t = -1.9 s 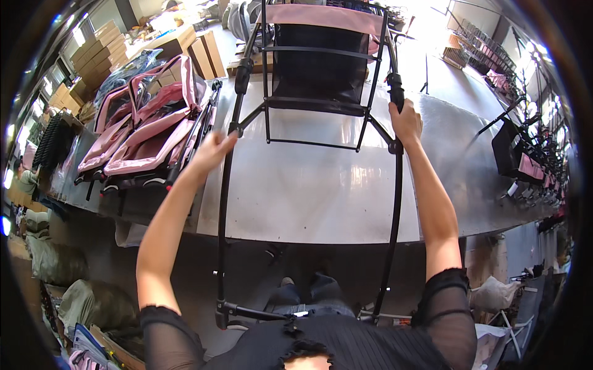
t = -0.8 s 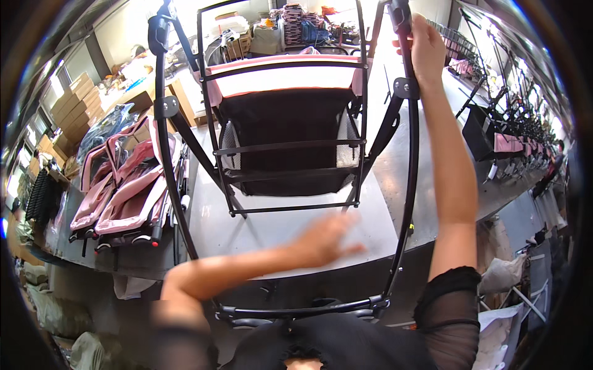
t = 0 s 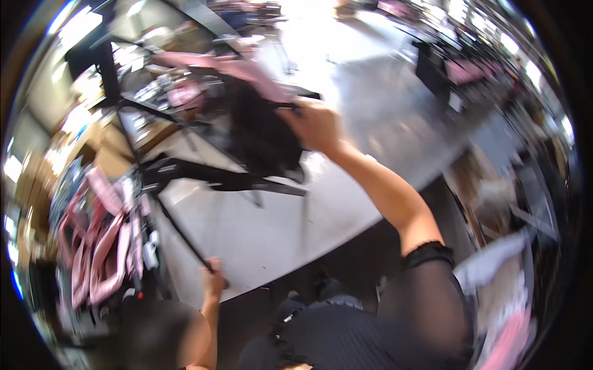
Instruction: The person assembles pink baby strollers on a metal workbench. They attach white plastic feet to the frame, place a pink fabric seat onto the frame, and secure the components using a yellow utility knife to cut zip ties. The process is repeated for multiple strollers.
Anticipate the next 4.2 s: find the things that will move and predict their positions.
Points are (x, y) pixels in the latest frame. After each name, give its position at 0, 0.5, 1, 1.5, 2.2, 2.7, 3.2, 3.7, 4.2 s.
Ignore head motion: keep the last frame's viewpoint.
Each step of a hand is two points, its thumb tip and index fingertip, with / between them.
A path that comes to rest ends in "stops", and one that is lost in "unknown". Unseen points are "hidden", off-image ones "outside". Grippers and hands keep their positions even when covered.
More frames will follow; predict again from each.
black stroller frame with pink-trimmed basket: (218, 129) (205, 120) (235, 144) (235, 144) (235, 144) (235, 144) (235, 144) (231, 161) (220, 280)
white foam sleeve: hidden hidden hidden (514, 254) (292, 212) (264, 200) (267, 197) (262, 205) hidden
white foam sleeve: hidden hidden hidden (496, 269) (285, 233) (269, 226) (305, 218) (342, 190) (286, 180)
left hand: (215, 260)/(218, 270) (213, 257)/(198, 249) (478, 291)/(483, 293) (494, 278)/(502, 266) (296, 230)/(282, 228) (272, 211)/(254, 209) (293, 226)/(289, 225) (274, 200)/(258, 201) (254, 358)/(247, 358)
right hand: (280, 114)/(293, 109) (460, 239)/(468, 231) (491, 295)/(491, 289) (507, 260)/(513, 252) (290, 221)/(287, 204) (266, 193)/(260, 194) (301, 216)/(291, 218) (334, 185)/(330, 188) (282, 186)/(275, 178)

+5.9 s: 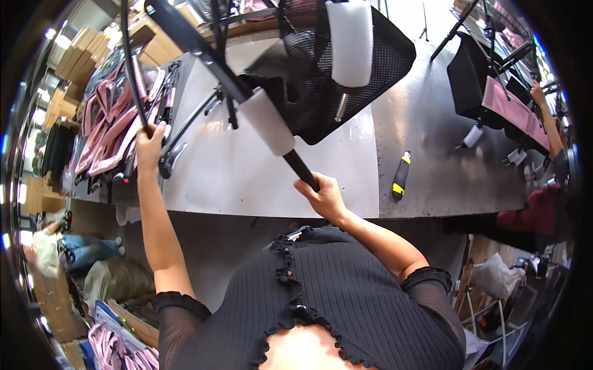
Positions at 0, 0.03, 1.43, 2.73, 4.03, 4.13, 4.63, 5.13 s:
black stroller frame with pink-trimmed basket: (287, 65) (285, 63) (222, 149) hidden hidden hidden (297, 174) (297, 174)
pink fabric stroller seat with canopy: hidden hidden hidden outside outside outside (117, 134) (242, 86)
left hand: (156, 122)/(155, 129) (161, 122)/(162, 132) (175, 150)/(179, 154) outside outside (120, 363)/(115, 344) (123, 185)/(126, 173) (189, 84)/(195, 86)
right hand: (297, 184)/(304, 188) (297, 184)/(304, 187) (342, 121)/(339, 129) (175, 320)/(176, 318) unknown

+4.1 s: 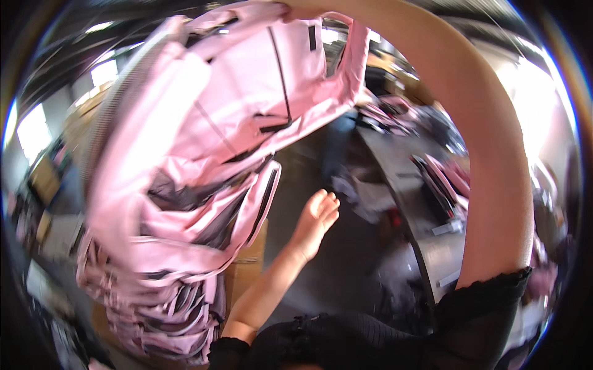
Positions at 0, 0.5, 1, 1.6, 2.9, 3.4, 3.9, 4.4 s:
pink fabric stroller seat with canopy: (222, 129) (508, 230) (507, 287) (494, 291) (484, 297) (508, 280) (525, 265) (507, 279)
left hand: (328, 198)/(330, 189) (477, 232)/(479, 231) (506, 253)/(505, 258) (481, 262)/(479, 261) (495, 285)/(504, 280) (531, 220)/(531, 216) (506, 252)/(513, 244) (503, 232)/(506, 228)
right hand: (289, 18)/(292, 9) (547, 231)/(547, 235) (512, 318)/(510, 316) (502, 313)/(504, 306) (530, 300)/(527, 303) (533, 308)/(528, 311) unknown

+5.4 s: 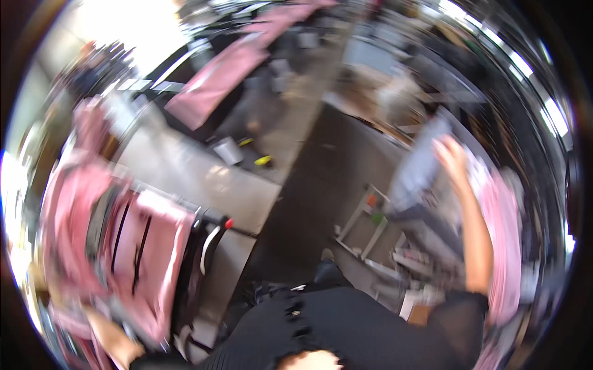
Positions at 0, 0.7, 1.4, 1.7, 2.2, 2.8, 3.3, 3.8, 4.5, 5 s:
pink fabric stroller seat with canopy: (120, 245) (137, 241) (132, 235) (135, 239) (139, 240) (145, 233) (139, 239) (96, 220) stops
pink fabric pad: (505, 240) (505, 240) (505, 240) (505, 240) (505, 240) (505, 240) (505, 240) (505, 240) (509, 233) (516, 208)
left hand: (66, 258)/(64, 259) (47, 260)/(49, 257) (95, 282)/(94, 283) (115, 291)/(110, 290) (73, 284)/(63, 279) (63, 264)/(62, 262) (65, 261)/(57, 258) (37, 222)/(33, 218) (424, 210)/(423, 201) (417, 173)/(409, 171)
right hand: (435, 148)/(434, 148) (290, 129)/(293, 131) (147, 163)/(149, 157) (109, 237)/(68, 202) (123, 231)/(103, 236) (94, 238)/(71, 226) (212, 281)/(177, 265) (268, 228)/(260, 212) (494, 227)/(500, 223) (522, 198)/(520, 205)

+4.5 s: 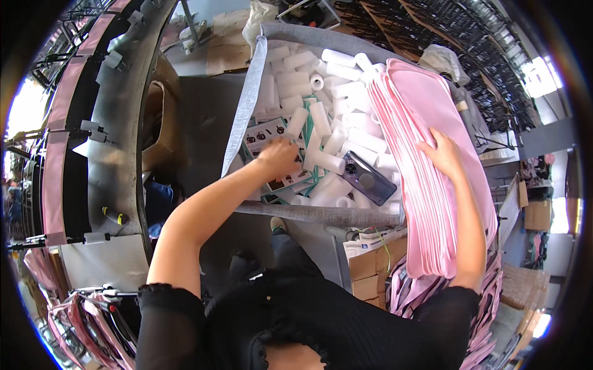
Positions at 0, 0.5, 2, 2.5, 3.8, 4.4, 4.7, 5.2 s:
black stroller frame with pink-trimmed basket: (116, 319) (116, 319) (116, 319) (116, 319) (115, 332) (116, 338) (129, 362) outside
pink fabric pad: (449, 143) (448, 106) (137, 362) (110, 337) (114, 341) stops
yellow and black utility knife: (115, 216) (115, 216) (115, 216) (115, 216) (132, 301) (126, 288) (126, 335) outside
left hand: (295, 165)/(292, 153) (257, 130)/(248, 133) outside (120, 356)/(113, 362) (120, 301)/(111, 309) (110, 302)/(108, 310) (135, 361)/(137, 360) outside
right hand: (420, 142)/(431, 130) (454, 90)/(454, 98) (113, 327)/(112, 334) (102, 321)/(89, 315) (129, 302)/(142, 306) (114, 275)/(126, 293) (115, 331)/(138, 338) outside

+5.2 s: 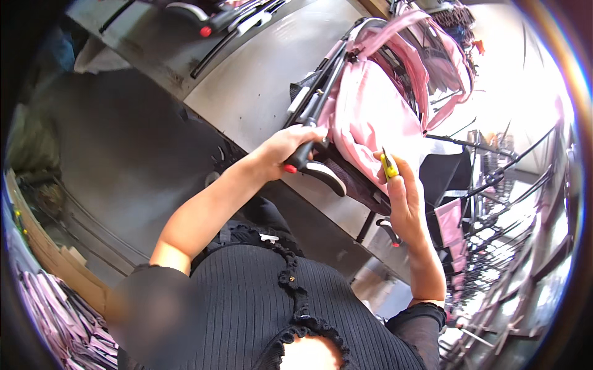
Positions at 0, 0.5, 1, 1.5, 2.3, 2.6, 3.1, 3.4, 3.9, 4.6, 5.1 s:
black stroller frame with pink-trimmed basket: (343, 166) (323, 141) (326, 149) (328, 164) outside (476, 156) stops
white foam sleeve: hidden hidden hidden hidden (265, 43) (248, 30) stops
pink fabric stroller seat with canopy: (389, 97) (389, 97) (389, 97) (383, 104) outside outside stops
pink fabric pad: (385, 116) (385, 116) (385, 116) (375, 127) outside outside stops
yellow and black utility knife: (390, 170) (303, 140) (323, 128) (351, 241) (234, 85) (356, 187) (390, 241) (386, 244) stops
black stroller frame with pink-trimmed basket: (447, 203) (447, 203) (447, 203) (447, 203) (447, 203) (447, 203) (457, 206) (453, 204) (456, 185) (393, 127) (387, 145)
left hand: (321, 129)/(321, 139) (311, 158)/(314, 144) (309, 146)/(310, 144) (265, 148)/(260, 152) (100, 55)/(101, 61) (165, 134)/(158, 141) (418, 215)/(412, 214) (419, 198)/(412, 198) (383, 155)/(375, 156) (312, 119)/(295, 122) (286, 158)/(276, 168)
right hand: (395, 173)/(381, 153) (321, 156)/(336, 133) (343, 142)/(356, 121) (360, 227)/(349, 229) (229, 75)/(225, 85) (360, 175)/(356, 178) (383, 238)/(392, 240) (439, 251)/(431, 249) (447, 249)/(432, 243) (437, 201)/(423, 194) (460, 171)/(444, 176)

